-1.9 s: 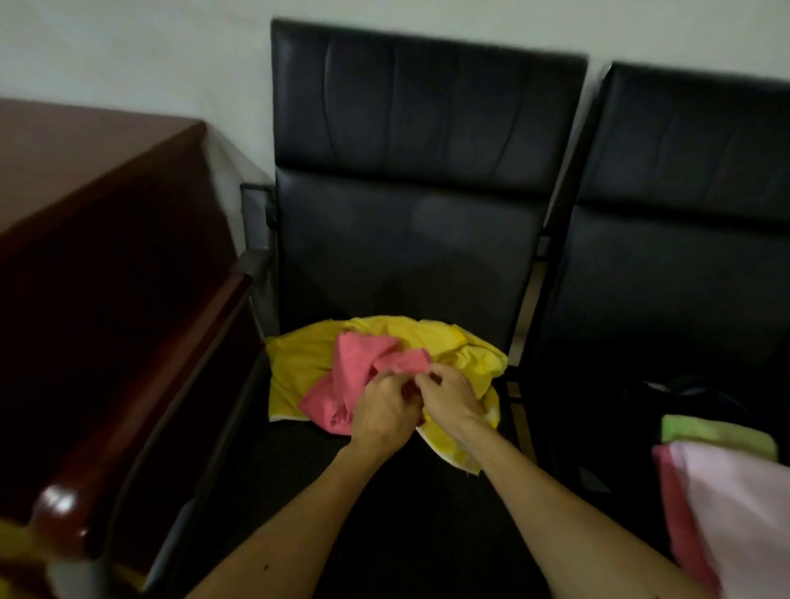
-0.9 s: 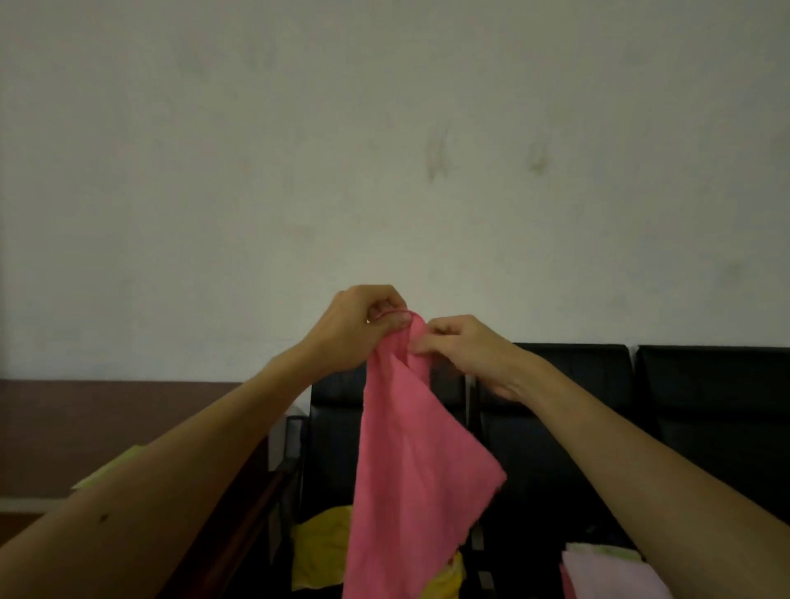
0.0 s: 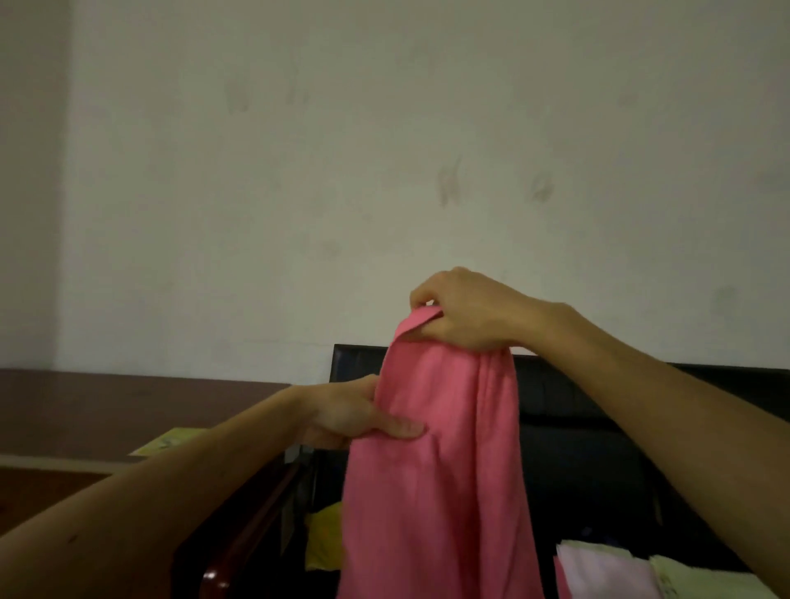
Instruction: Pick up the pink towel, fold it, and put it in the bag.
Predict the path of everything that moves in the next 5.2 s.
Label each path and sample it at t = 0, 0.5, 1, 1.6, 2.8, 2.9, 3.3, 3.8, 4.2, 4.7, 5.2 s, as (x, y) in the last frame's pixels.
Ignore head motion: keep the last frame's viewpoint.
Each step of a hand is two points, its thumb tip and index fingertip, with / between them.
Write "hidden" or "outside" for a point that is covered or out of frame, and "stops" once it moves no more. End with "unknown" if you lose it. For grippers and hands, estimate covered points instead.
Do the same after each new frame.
pink towel: (438, 475) (438, 509) outside outside outside outside (432, 580) (421, 543) (435, 534) (447, 585) (426, 591)
left hand: (423, 431)/(436, 408) (347, 413)/(343, 424) (313, 497)/(320, 515) (332, 510)/(338, 527) (477, 545)/(457, 482) (463, 523)/(456, 479) (430, 457)/(446, 476) (396, 443)/(395, 474) (384, 433)/(388, 462) (427, 460)/(444, 489) (407, 469)/(417, 490)
right hand: (396, 329)/(426, 332) (527, 359)/(553, 380) (557, 502)/(545, 506) (534, 529)/(524, 533) (476, 456)/(430, 509) (471, 452)/(430, 505) (441, 570)/(472, 495) (468, 461)/(461, 490) (472, 450)/(471, 487) (487, 496)/(465, 518) outside

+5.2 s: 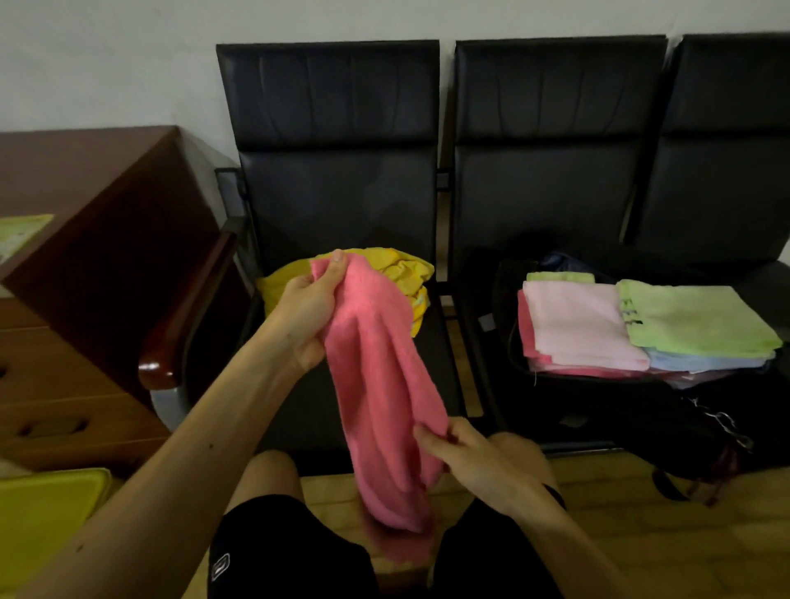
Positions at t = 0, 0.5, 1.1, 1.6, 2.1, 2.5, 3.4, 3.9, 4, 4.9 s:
pink towel: (385, 395) (413, 398) (373, 411) (363, 382) (358, 357) (385, 375) (408, 384) (404, 420) (413, 412) (382, 436)
left hand: (347, 254)/(366, 278) (331, 340)/(393, 365) (371, 347)/(387, 359) (351, 307)/(352, 311) (301, 207)/(338, 233) (311, 258)/(300, 218) (329, 293)/(324, 288) (329, 310)/(333, 302) (325, 300)/(329, 294) (282, 286)/(345, 310)
right hand: (413, 414)/(409, 430) (436, 303)/(403, 324) (414, 351)/(382, 371) (432, 301)/(409, 324) (428, 222)/(445, 202) (427, 274)/(422, 221) (455, 301)/(466, 299) (455, 325)/(469, 313) (460, 308)/(470, 295) (423, 408)/(373, 397)

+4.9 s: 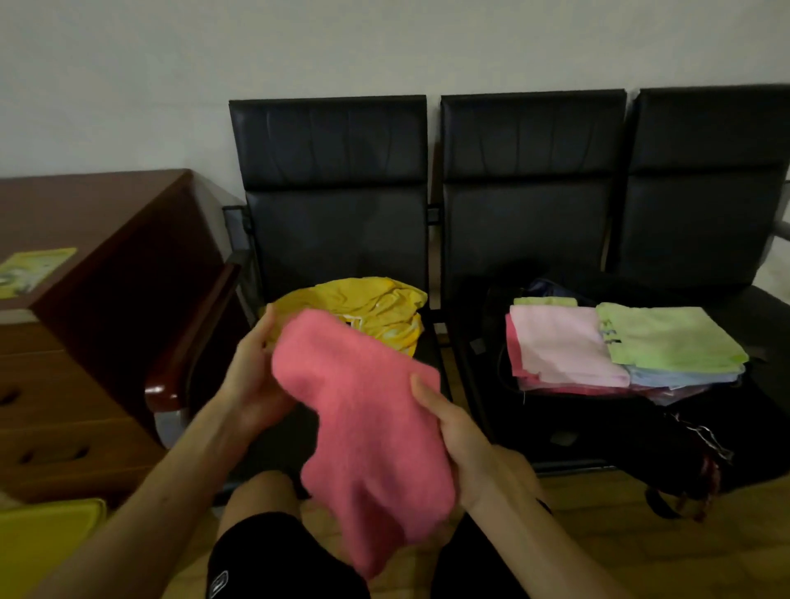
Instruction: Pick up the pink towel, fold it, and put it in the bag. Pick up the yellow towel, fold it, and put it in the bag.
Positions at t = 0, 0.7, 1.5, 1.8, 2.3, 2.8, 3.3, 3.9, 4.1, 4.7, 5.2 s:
pink towel: (370, 426) (380, 410) (394, 338) (428, 327) (491, 353) (567, 322) (568, 337) stops
yellow towel with patterned band: (385, 309) (385, 309) (385, 309) (385, 309) (385, 309) (385, 309) (385, 309) (385, 309) (385, 309) (378, 311) (372, 338)
left hand: (285, 306)/(340, 328) (339, 374)/(339, 380) (349, 289)/(342, 262) (381, 283)/(372, 273) (416, 299)/(448, 306) (525, 302)/(515, 297) (541, 322)/(522, 307) (444, 291)/(445, 289) (390, 328)/(396, 326) (392, 366)/(390, 362) (392, 289)/(380, 300)
right hand: (406, 402)/(364, 401) (425, 376)/(435, 361) (446, 298)/(453, 289) (485, 282)/(479, 275) (513, 311)/(501, 308) (598, 289)/(589, 289) (593, 320)/(606, 309) (485, 294)/(487, 282) (411, 338)/(411, 335) (398, 360)/(400, 367) (395, 275)/(395, 282)

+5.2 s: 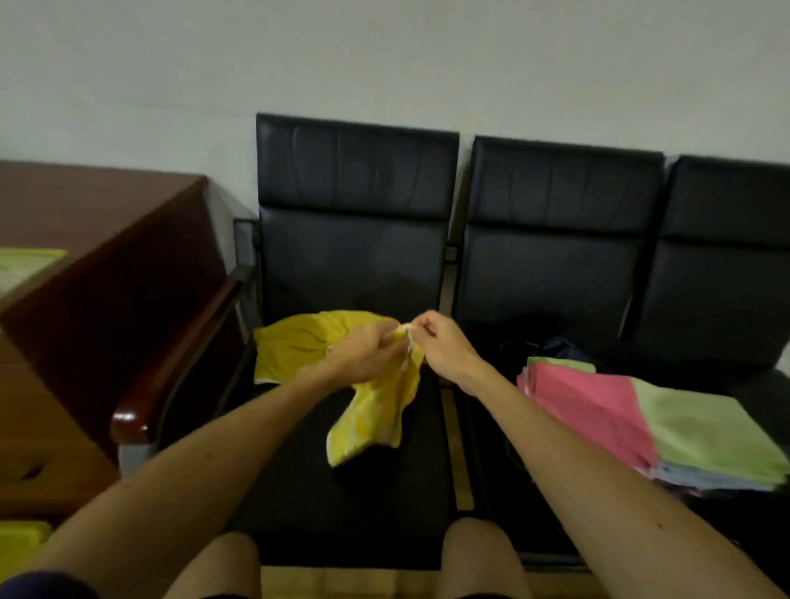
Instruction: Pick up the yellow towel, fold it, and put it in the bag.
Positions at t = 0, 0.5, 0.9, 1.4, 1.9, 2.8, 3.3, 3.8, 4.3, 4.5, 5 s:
yellow towel with patterned band: (377, 395) (348, 357) (607, 430) (391, 487) (377, 467) (375, 459) (351, 513) (364, 555) (353, 532) (359, 521) (385, 476)
left hand: (406, 341)/(391, 351) outside/(413, 13) unknown
right hand: (411, 326)/(409, 334) (444, 151)/(422, 148) unknown

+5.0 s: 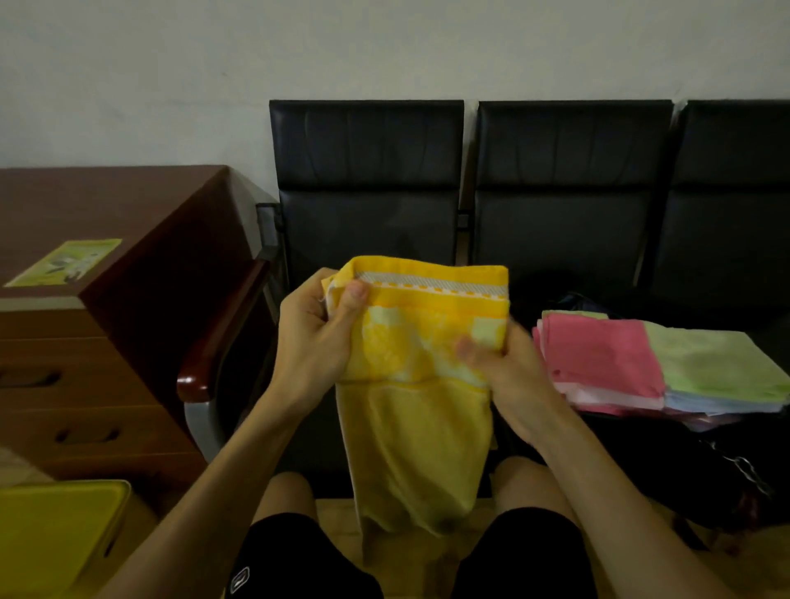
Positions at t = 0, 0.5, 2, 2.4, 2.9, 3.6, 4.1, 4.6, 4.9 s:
yellow towel with patterned band: (417, 389) (412, 401) (393, 387) (403, 413) (418, 402) (418, 382) (391, 374) (388, 359) (403, 353)
left hand: (361, 279)/(366, 297) (333, 258)/(354, 287) (373, 302)/(386, 286) (393, 319)/(372, 290) (396, 320)/(396, 309) (364, 304)/(344, 263) (352, 283)/(354, 264) (346, 276)/(333, 257) (371, 284)/(357, 268)
right hand: (441, 344)/(449, 314) (477, 377)/(440, 362) (418, 362)/(400, 345) (438, 335)/(413, 334) (439, 317)/(411, 321) (468, 279)/(446, 287) (442, 283)/(455, 227) (441, 281)/(444, 267) (464, 284)/(471, 278)

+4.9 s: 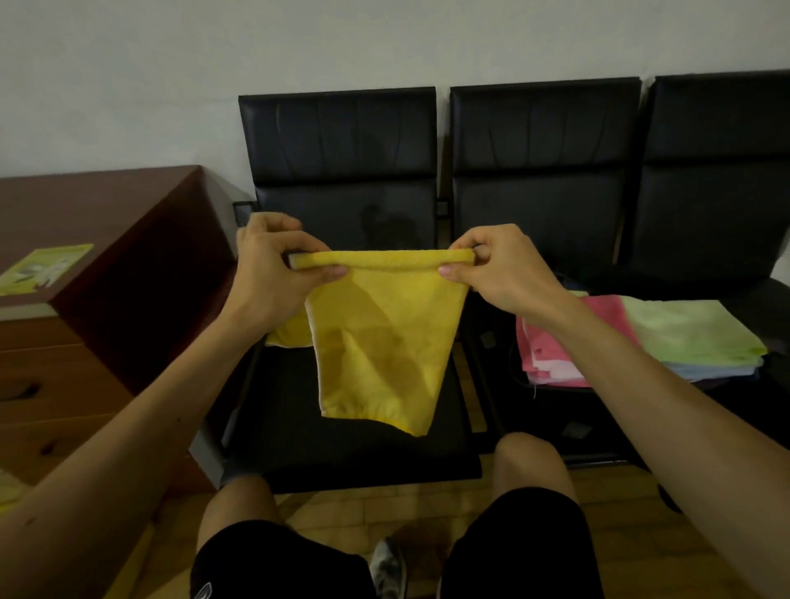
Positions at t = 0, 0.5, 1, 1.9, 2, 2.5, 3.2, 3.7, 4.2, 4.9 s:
yellow towel with patterned band: (380, 336) (369, 351) (416, 374) (415, 334) (415, 329) (454, 355) (586, 310) (585, 338) (576, 336) (576, 336)
yellow towel with white edging: (290, 331) (290, 331) (290, 331) (290, 331) (290, 331) (290, 331) (290, 331) (290, 331) (290, 331) (337, 275)
left hand: (344, 269)/(329, 255) (307, 197)/(325, 210) (377, 325)/(371, 314) (378, 307)/(376, 280) (375, 290)/(375, 269) (457, 269)/(465, 272) (577, 312)/(553, 265) (555, 325)/(534, 297) (370, 327)/(371, 324) (382, 365)/(386, 357)
right hand: (435, 264)/(442, 258) (417, 335)/(397, 317) (441, 325)/(437, 317) (452, 319)/(460, 289) (456, 308)/(477, 297) (518, 354)/(509, 333) (626, 290)/(637, 290) (607, 321)/(638, 294) (390, 328)/(389, 321) (394, 364)/(392, 364)

